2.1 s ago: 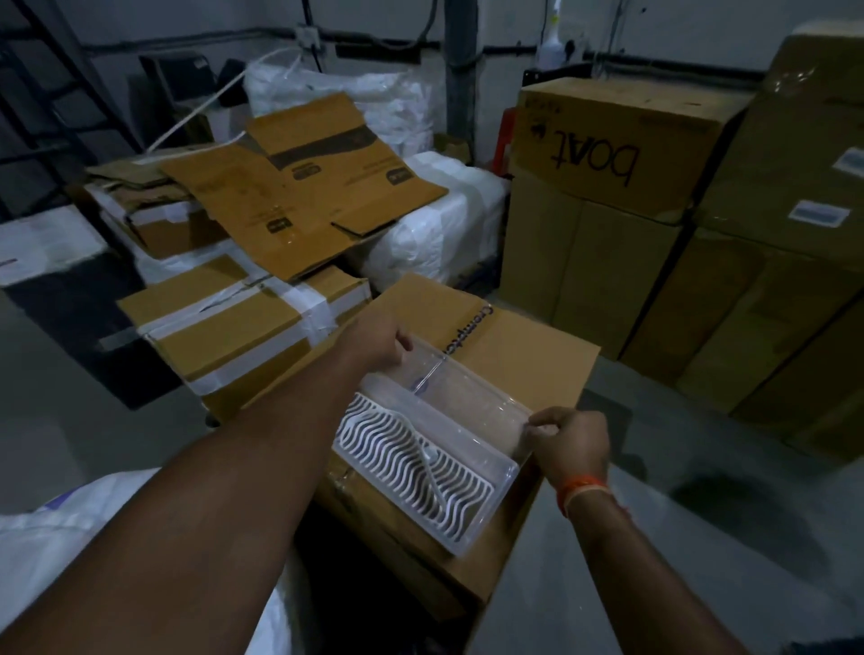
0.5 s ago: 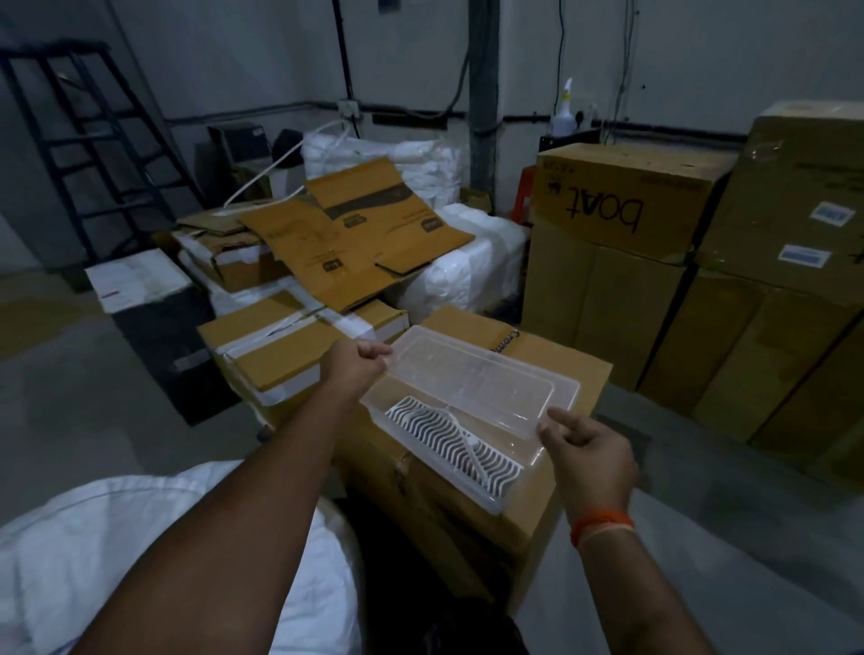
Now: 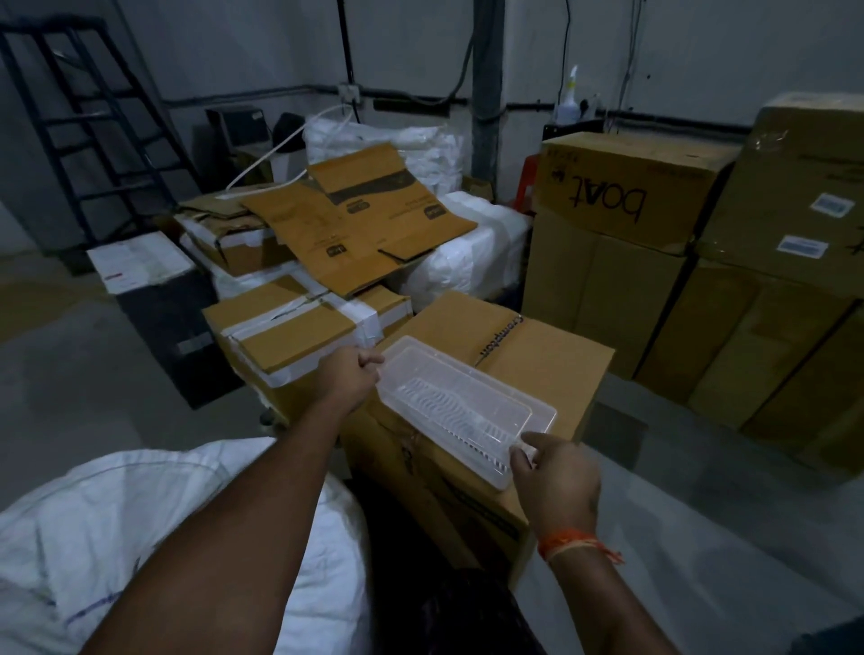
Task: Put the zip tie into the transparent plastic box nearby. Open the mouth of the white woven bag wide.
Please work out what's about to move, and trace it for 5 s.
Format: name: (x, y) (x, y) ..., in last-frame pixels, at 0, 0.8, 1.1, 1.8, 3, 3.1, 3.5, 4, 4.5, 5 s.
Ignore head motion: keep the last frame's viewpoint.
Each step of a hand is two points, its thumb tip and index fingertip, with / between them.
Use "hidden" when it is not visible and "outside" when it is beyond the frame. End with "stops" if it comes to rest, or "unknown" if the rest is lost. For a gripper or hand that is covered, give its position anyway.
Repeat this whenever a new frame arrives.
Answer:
white woven bag: (162, 560) (162, 560) (162, 560) (162, 560) (162, 560) (162, 560) (162, 560) (216, 621) (223, 634) (202, 639)
left hand: (374, 367)/(381, 360) (377, 370)/(386, 357) (389, 353)/(397, 345) (403, 346)/(408, 340) (298, 452)/(292, 442) (241, 488)/(234, 477) (84, 572)/(77, 557) (59, 567)/(54, 546) (46, 614)/(36, 593) outside
right hand: (515, 439)/(528, 427) (512, 449)/(522, 432) (538, 423)/(536, 415) (532, 398)/(529, 391) (387, 417)/(380, 405) (341, 450)/(330, 444) (193, 535)/(179, 525) (101, 531)/(96, 505) (118, 556)/(119, 548) (123, 599)/(110, 518)

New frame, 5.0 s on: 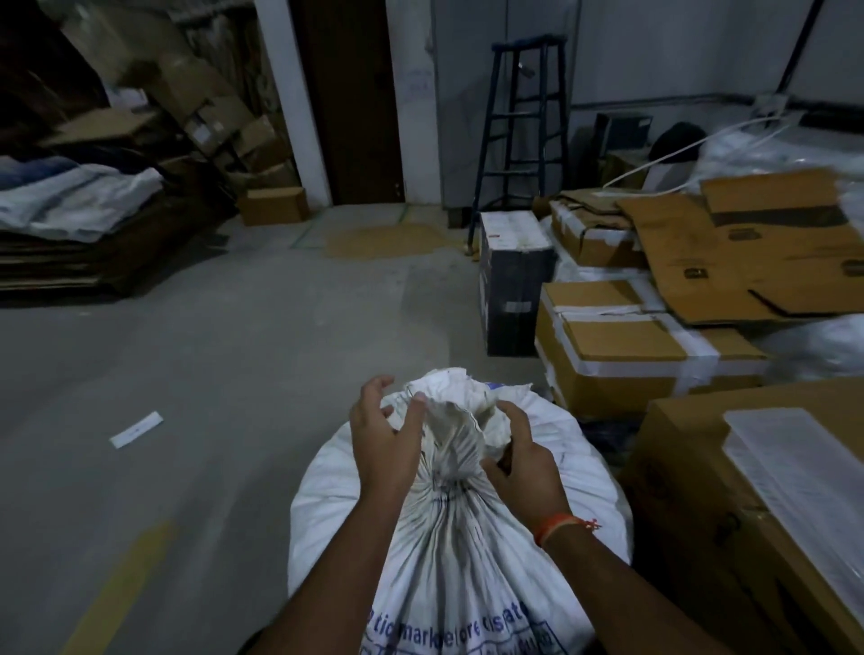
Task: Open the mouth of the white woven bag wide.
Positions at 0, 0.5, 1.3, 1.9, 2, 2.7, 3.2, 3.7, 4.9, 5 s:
white woven bag: (456, 520) (462, 517) (458, 516) (459, 554) (458, 560) (457, 541) (453, 544) (461, 547) (461, 567) (455, 560)
left hand: (418, 394)/(397, 379) (431, 405)/(430, 409) (426, 472)/(435, 447) (394, 561)/(378, 527) (395, 584)/(376, 549) (391, 643)/(378, 606) (369, 533)/(365, 516) (334, 610)/(333, 568) (347, 577)/(334, 545) (369, 539)/(363, 512)
right hand: (484, 458)/(500, 401) (477, 476)/(490, 420) (517, 451)/(520, 441) (538, 545)/(541, 520) (544, 560)/(547, 534) (541, 599)/(549, 578) (537, 516)/(545, 492) (582, 595)/(581, 533) (587, 561)/(596, 530) (561, 523)/(558, 503)

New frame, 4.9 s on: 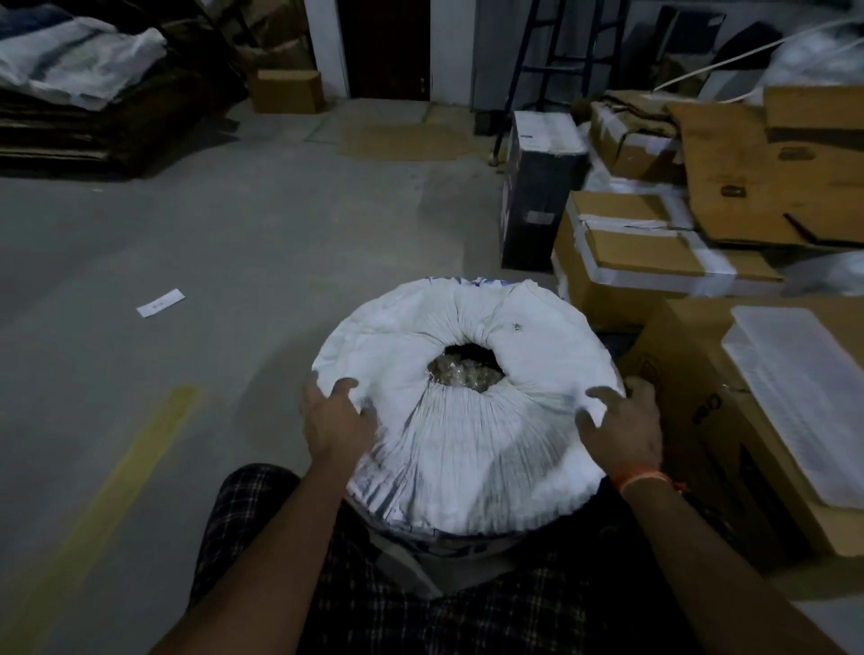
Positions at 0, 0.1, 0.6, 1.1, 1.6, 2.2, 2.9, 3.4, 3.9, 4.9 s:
white woven bag: (467, 412) (463, 406) (465, 397) (473, 371) (469, 374) (466, 399) (465, 405) (468, 417) (467, 407) (477, 366)
left hand: (366, 412)/(356, 388) (387, 386)/(382, 364) (432, 349)/(430, 346) (395, 306)/(393, 307) (389, 322)/(401, 298) (399, 432)/(432, 407) (407, 460)/(423, 451) (400, 517)/(409, 516) (364, 395)/(421, 355) (416, 301)/(425, 289)
right hand: (578, 417)/(590, 395) (560, 386)/(560, 369) (507, 357)/(496, 334) (546, 300)/(562, 302) (543, 315)/(539, 298) (496, 428)/(481, 417) (496, 441)/(483, 439) (508, 505)/(495, 496) (589, 387)/(541, 361) (552, 314)/(545, 295)

